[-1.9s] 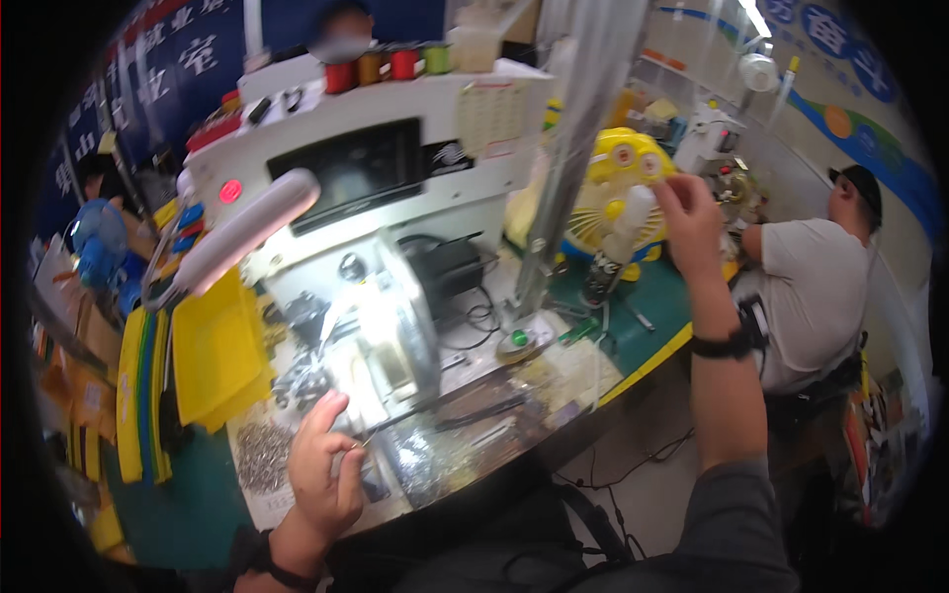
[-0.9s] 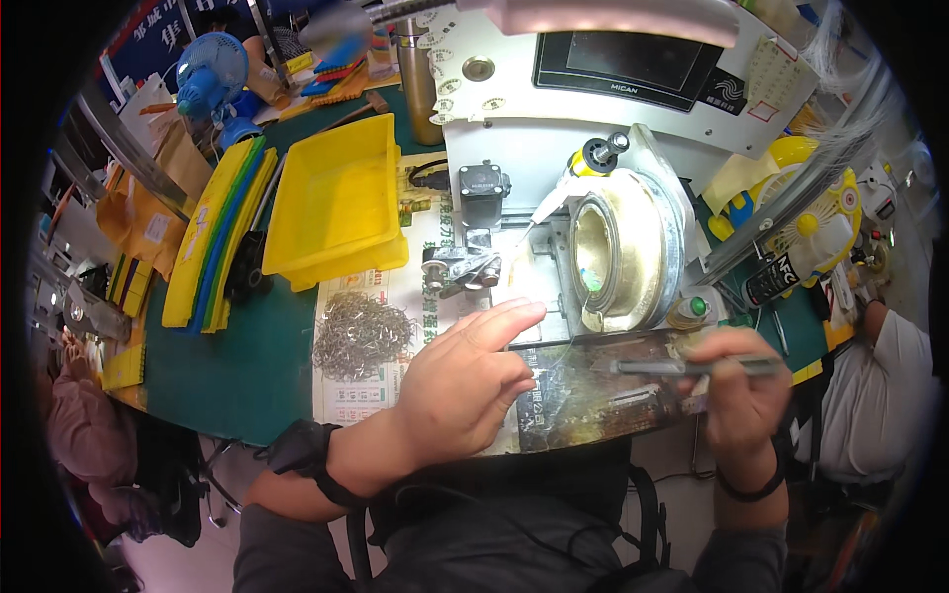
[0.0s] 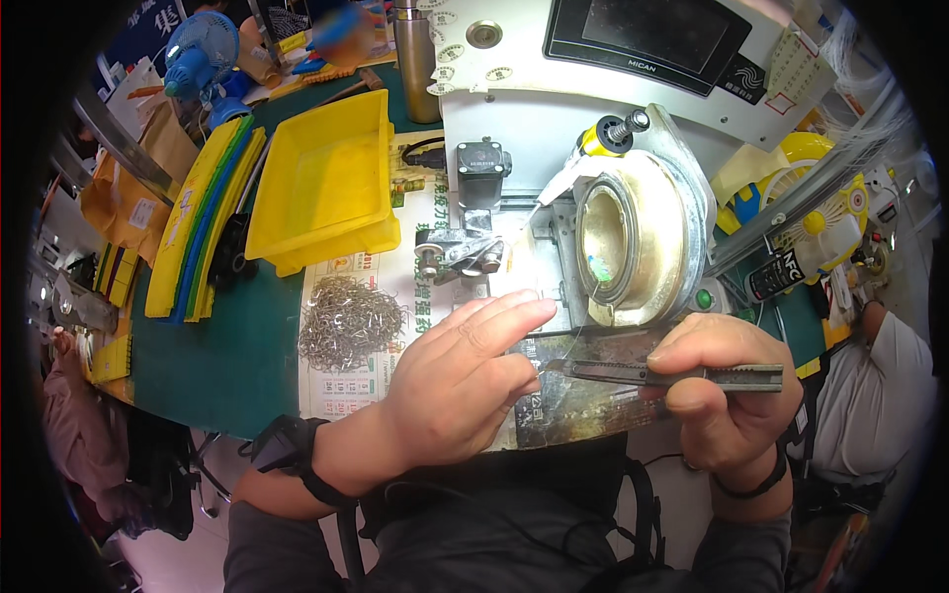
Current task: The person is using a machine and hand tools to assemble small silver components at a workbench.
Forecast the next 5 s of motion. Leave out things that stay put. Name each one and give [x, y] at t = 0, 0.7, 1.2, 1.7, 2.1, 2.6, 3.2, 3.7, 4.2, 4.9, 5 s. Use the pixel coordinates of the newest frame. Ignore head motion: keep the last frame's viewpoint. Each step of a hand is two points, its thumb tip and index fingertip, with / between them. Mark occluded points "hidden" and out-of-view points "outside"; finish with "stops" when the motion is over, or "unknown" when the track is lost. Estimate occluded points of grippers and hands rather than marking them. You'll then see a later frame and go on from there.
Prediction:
dark metal utility knife: [675, 375] [648, 357] stops
small silver fish hook: hidden hidden [486, 369] [573, 379] hidden hidden hidden [523, 397] hidden hidden hidden
right hand: [642, 411]/[660, 360] [740, 343]/[734, 320] [845, 295]/[829, 295] [637, 406]/[669, 395] [741, 319]/[750, 305] unknown

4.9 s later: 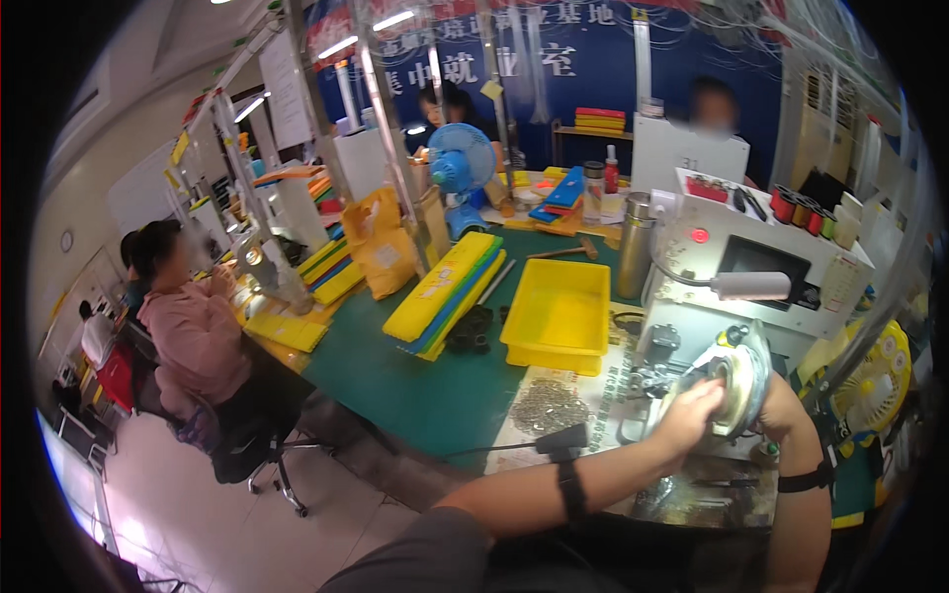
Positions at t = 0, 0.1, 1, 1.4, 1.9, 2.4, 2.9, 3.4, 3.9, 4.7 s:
left hand: [718, 389]/[727, 380] [731, 390]/[741, 385] [568, 409]/[571, 409] [569, 412]/[570, 414] [564, 411]/[566, 412] [561, 413]/[564, 415] [561, 413]/[563, 415] [562, 415]/[565, 417] stops
right hand: [732, 394]/[726, 383] [735, 384]/[732, 367] outside outside outside outside outside/[626, 592] outside/[640, 592] outside outside/[688, 584]

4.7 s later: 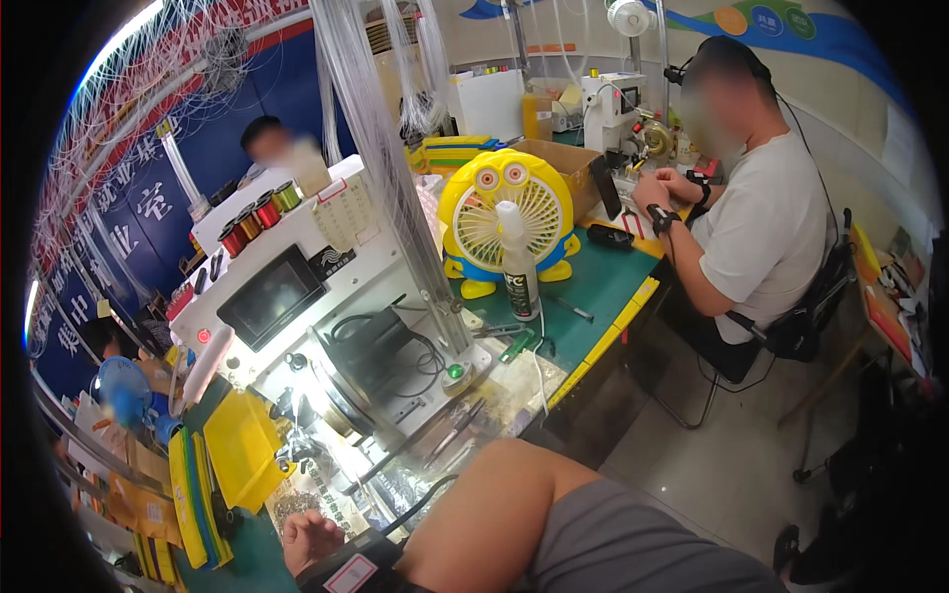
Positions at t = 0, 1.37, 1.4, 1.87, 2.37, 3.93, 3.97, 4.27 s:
left hand: [293, 521]/[300, 521] [283, 543]/[292, 537] [280, 546]/[289, 540] [316, 567]/[318, 558] outside [297, 543]/[288, 530] [293, 537]/[286, 525] [302, 497]/[305, 490]
right hand: outside [425, 523]/[415, 520] [423, 522]/[413, 519] [377, 520]/[360, 504] [419, 540]/[383, 524] [412, 525]/[399, 524] [410, 521]/[398, 521] [409, 505]/[403, 503]

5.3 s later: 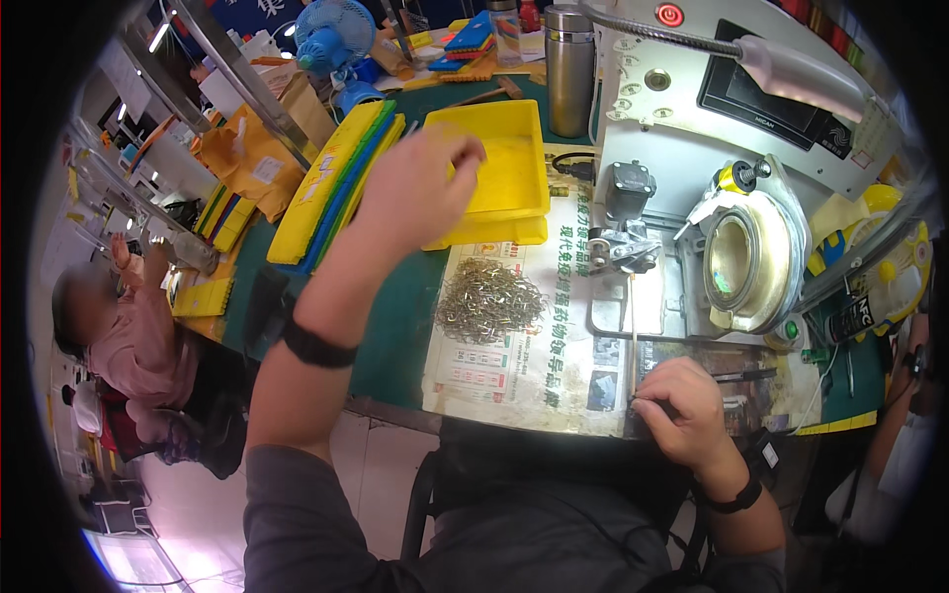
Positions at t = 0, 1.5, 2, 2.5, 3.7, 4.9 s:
small silver fish hook: hidden [611, 332] [576, 262] [587, 264] hidden hidden
left hand: [474, 168]/[472, 162] [605, 325]/[605, 315] [561, 271]/[559, 260] [597, 279]/[575, 282] [549, 284]/[561, 278] [566, 279]/[568, 261]
right hand: [640, 401]/[648, 399] [623, 321]/[620, 324] [657, 243]/[650, 253] [651, 242]/[645, 253] [817, 317]/[800, 311] [793, 358]/[782, 355]

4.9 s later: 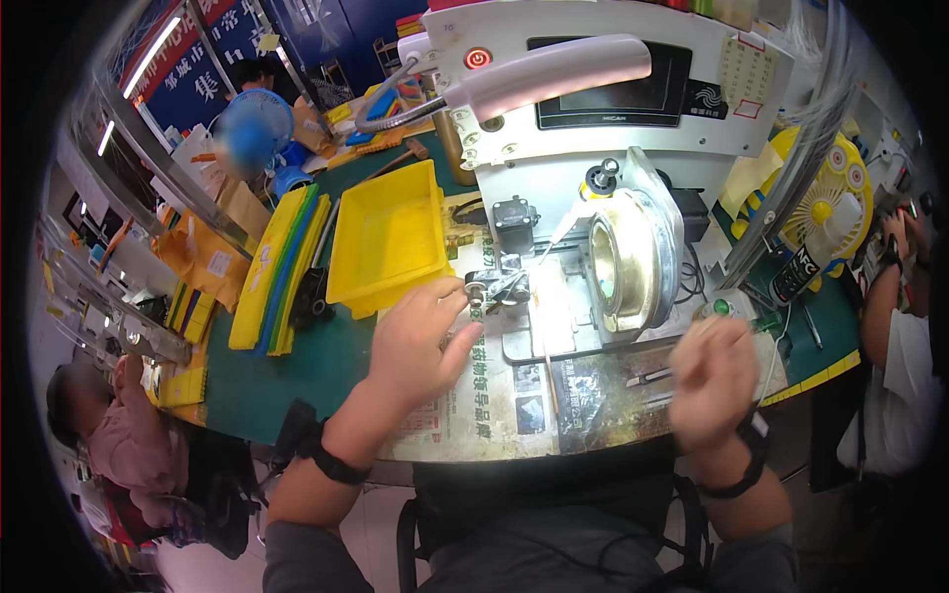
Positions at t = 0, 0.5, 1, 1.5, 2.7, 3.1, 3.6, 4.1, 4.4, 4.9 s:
left hand: [471, 319]/[469, 303] [501, 314]/[488, 314] [469, 313]/[469, 305] [427, 292]/[435, 287] [494, 315]/[484, 316] [501, 343]/[486, 308] [475, 247]/[482, 245] [511, 307]/[522, 301] [523, 435]/[554, 414] [489, 296]/[503, 264]
right hand: [714, 337]/[702, 337] [533, 276]/[528, 282] [547, 295]/[539, 291] [539, 344]/[529, 335] [529, 272]/[527, 280] [535, 304]/[523, 289] [544, 292]/[536, 300] [549, 303]/[536, 315] [548, 392]/[539, 389] [540, 283]/[544, 305]

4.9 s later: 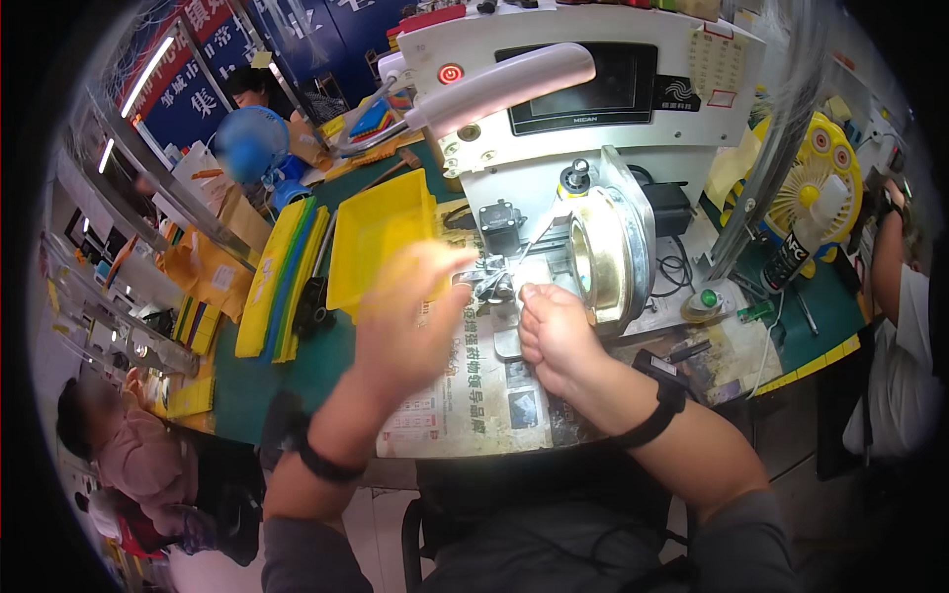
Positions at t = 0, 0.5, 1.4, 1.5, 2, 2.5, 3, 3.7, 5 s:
thin white stick: [525, 347] [525, 347] [525, 347] [533, 364] [565, 344] [573, 338] [517, 362] stops
left hand: [468, 299]/[480, 267] [496, 268]/[498, 265] [502, 381]/[518, 374] [502, 380]/[519, 374] [500, 386]/[515, 377] [496, 383]/[512, 376] [497, 385]/[512, 376] [478, 385]/[498, 381] [486, 358]/[467, 312]
right hand: [521, 284]/[526, 305] [528, 301]/[519, 317] [552, 395]/[533, 378] [548, 387]/[531, 367] [611, 381]/[594, 361] [619, 372]/[599, 355] [601, 386]/[602, 357] [668, 333]/[699, 275] [670, 329]/[689, 287]

